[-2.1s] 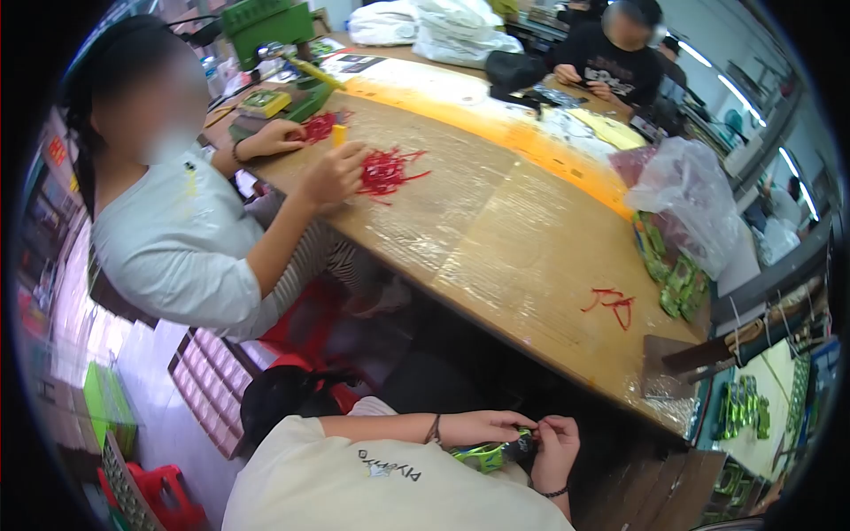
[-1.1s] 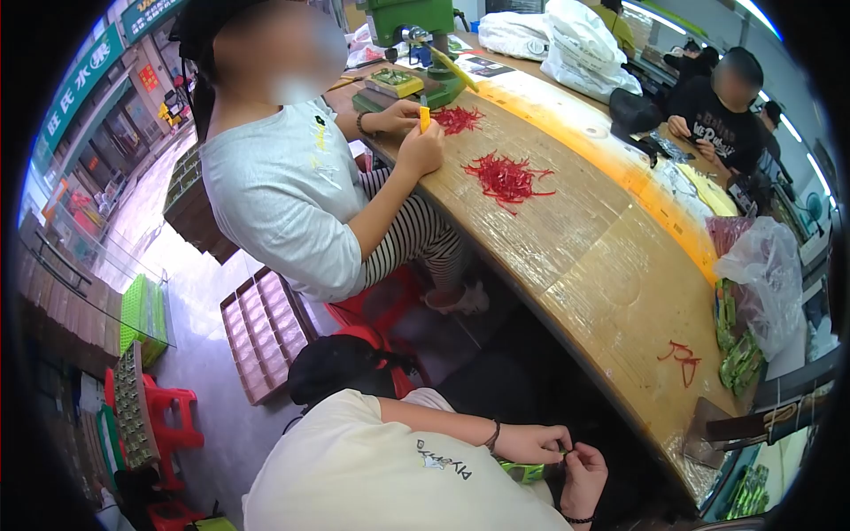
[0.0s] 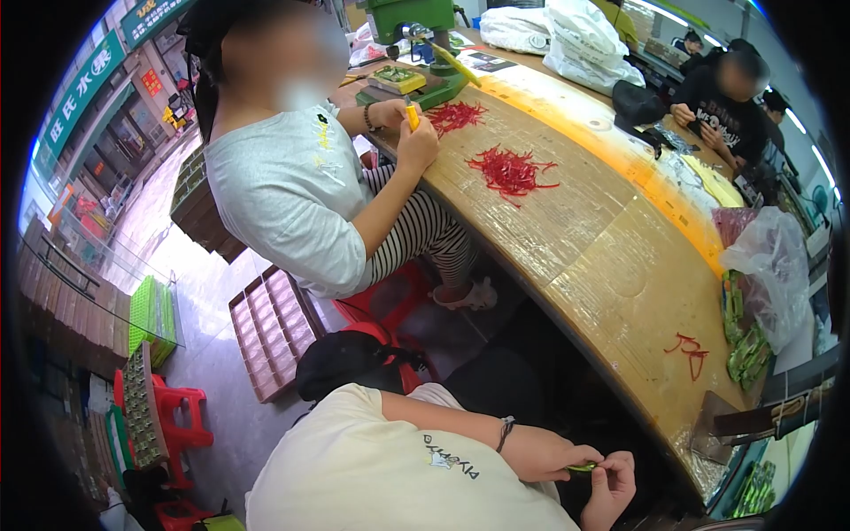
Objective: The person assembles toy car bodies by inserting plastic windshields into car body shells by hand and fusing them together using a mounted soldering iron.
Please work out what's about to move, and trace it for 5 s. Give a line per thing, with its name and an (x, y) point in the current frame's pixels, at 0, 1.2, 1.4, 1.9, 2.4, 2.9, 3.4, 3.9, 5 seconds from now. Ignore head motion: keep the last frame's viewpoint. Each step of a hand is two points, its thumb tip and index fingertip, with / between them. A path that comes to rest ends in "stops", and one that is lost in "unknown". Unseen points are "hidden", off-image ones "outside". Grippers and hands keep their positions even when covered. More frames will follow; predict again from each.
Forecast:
green toy car body shell: (576, 467) (571, 449) (577, 448) (579, 449) (576, 453) (568, 458) (564, 467) (567, 464) (571, 464)
left hand: (562, 481)/(596, 460) (561, 456)/(588, 442) (566, 457)/(593, 444) (577, 461)/(593, 448) (579, 459)/(580, 456) (570, 473)/(573, 466) (563, 476)/(571, 471) (561, 474)/(564, 466) (568, 474)/(569, 465)
right hand: (593, 470)/(601, 469) (582, 451)/(587, 454) (587, 453)/(591, 456) (588, 457)/(593, 460) (577, 460)/(591, 456) (567, 469)/(572, 465) (563, 477)/(568, 472) (569, 473)/(569, 471) (564, 470)/(570, 471)

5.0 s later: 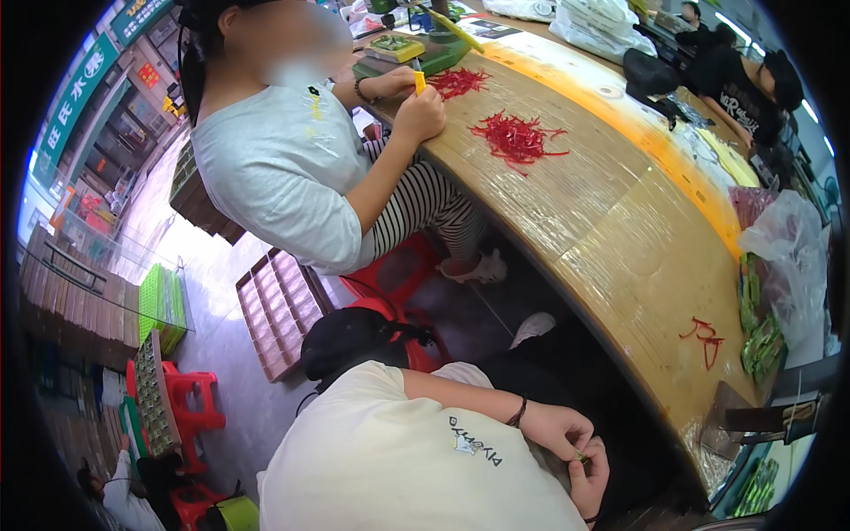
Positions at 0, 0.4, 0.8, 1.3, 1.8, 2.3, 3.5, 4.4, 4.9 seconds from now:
green toy car body shell: (578, 453) (573, 455) (568, 460) (569, 462) (568, 462) (570, 463) (574, 460) (569, 452) (563, 437)
left hand: (574, 463)/(575, 454) (568, 469)/(571, 455) (562, 473)/(566, 460) (564, 469)/(565, 463) (562, 471)/(563, 464) (562, 465)/(567, 463) (562, 466)/(576, 460) (563, 462)/(586, 449) (558, 449)/(576, 439)
right hand: (569, 459)/(576, 460) (566, 463)/(574, 463) (562, 466)/(568, 467) (564, 469)/(570, 469) (560, 465)/(570, 470) (556, 469)/(569, 472) (559, 467)/(582, 442) (549, 457)/(595, 429) (547, 447)/(596, 415)

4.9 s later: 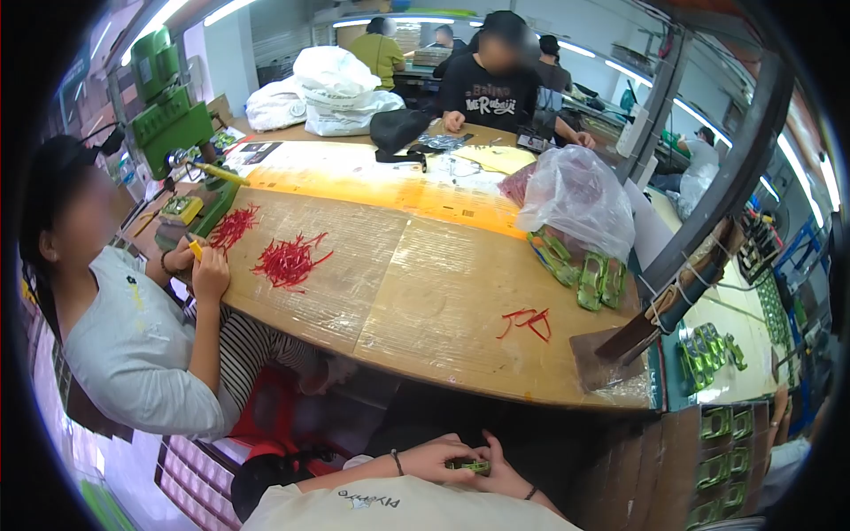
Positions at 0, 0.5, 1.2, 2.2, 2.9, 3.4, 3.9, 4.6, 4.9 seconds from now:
green toy car body shell: (467, 465) (446, 451) (468, 462) (466, 446) (489, 450) (483, 456) (473, 433) (439, 419) (444, 423)
left hand: (466, 476)/(479, 460) (444, 457)/(454, 450) (460, 460)/(484, 466) (459, 411)/(475, 453) (485, 417)/(496, 453) (474, 429)/(496, 455) (462, 412)/(494, 422) (447, 434)/(440, 413) (450, 437)/(439, 412)
right hand: (461, 480)/(486, 432) (440, 468)/(443, 432) (621, 441)/(619, 433) (666, 330)/(663, 328) (665, 330)/(663, 330) (677, 322)/(678, 327) (534, 440)/(545, 437) (464, 415)/(462, 405) (463, 421)/(463, 415)

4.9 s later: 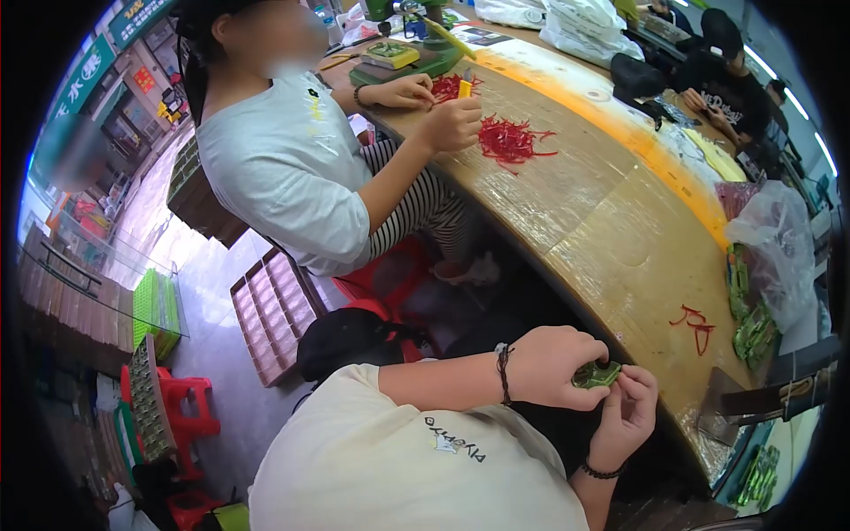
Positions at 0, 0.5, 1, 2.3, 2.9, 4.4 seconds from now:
green toy car body shell: (596, 376) (595, 389) (593, 386) (584, 387) (580, 397) (520, 324)
left hand: (595, 393)/(598, 361) (593, 410)/(599, 381) (591, 406)/(600, 379) (590, 398)/(592, 389) (586, 403)/(581, 406) (518, 328)/(553, 320)
right hand: (612, 384)/(618, 378) (609, 395)/(620, 399) (604, 399)/(618, 409) (600, 399)/(612, 409) (592, 410)/(611, 415) (506, 370)/(518, 322)

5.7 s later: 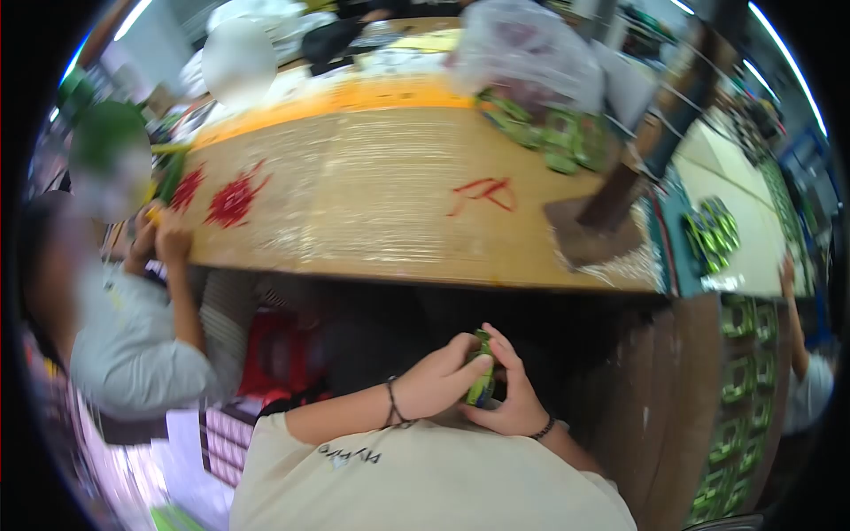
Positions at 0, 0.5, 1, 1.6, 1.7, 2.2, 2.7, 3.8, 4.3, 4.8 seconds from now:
green toy car body shell: (479, 369) (561, 339) (594, 312) (611, 280) (610, 277) (616, 277) (622, 277) (625, 276) (626, 279) (613, 279)
left hand: (485, 360)/(481, 351) (537, 353)/(554, 316) (571, 323)/(575, 287) (594, 290)/(590, 245) (595, 286)/(588, 240) (600, 285)/(593, 237) (606, 279)/(597, 241) (609, 272)/(601, 242) (608, 274)/(601, 243) (602, 275)/(585, 249)
right hand: (463, 410)/(488, 342) (578, 359)/(580, 295) (625, 323)/(606, 269) (641, 286)/(617, 241) (640, 283)/(614, 241) (647, 281)/(611, 244) (660, 277)/(617, 247) (661, 275)/(627, 240) (661, 280)/(629, 243) (647, 279)/(613, 248)

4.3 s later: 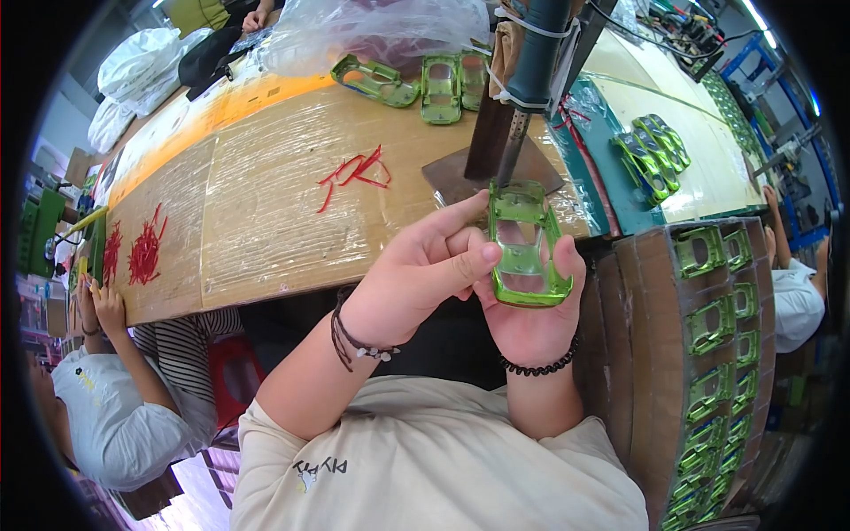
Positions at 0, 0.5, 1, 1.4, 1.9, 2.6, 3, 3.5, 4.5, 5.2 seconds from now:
green toy car body shell: (525, 244) (509, 245) (494, 239) (499, 242) (497, 235) (532, 272) (570, 205) (621, 168) (622, 165) hidden
left hand: (489, 248)/(488, 202) (481, 250)/(473, 212) (466, 244)/(449, 200) (467, 248)/(444, 202) (462, 225)/(443, 198) (471, 328)/(494, 287) (380, 319)/(402, 310) (312, 335)/(341, 329) (300, 340)/(328, 336) (348, 342)/(368, 339)
right hand: (572, 239)/(525, 194) (556, 237)/(505, 205) (557, 232)/(471, 209) (565, 232)/(474, 203) (557, 222)/(460, 206) (562, 272)/(551, 226) (584, 219)/(605, 187) (615, 176)/(642, 171) (602, 179)/(617, 155) (594, 169)/(610, 165)

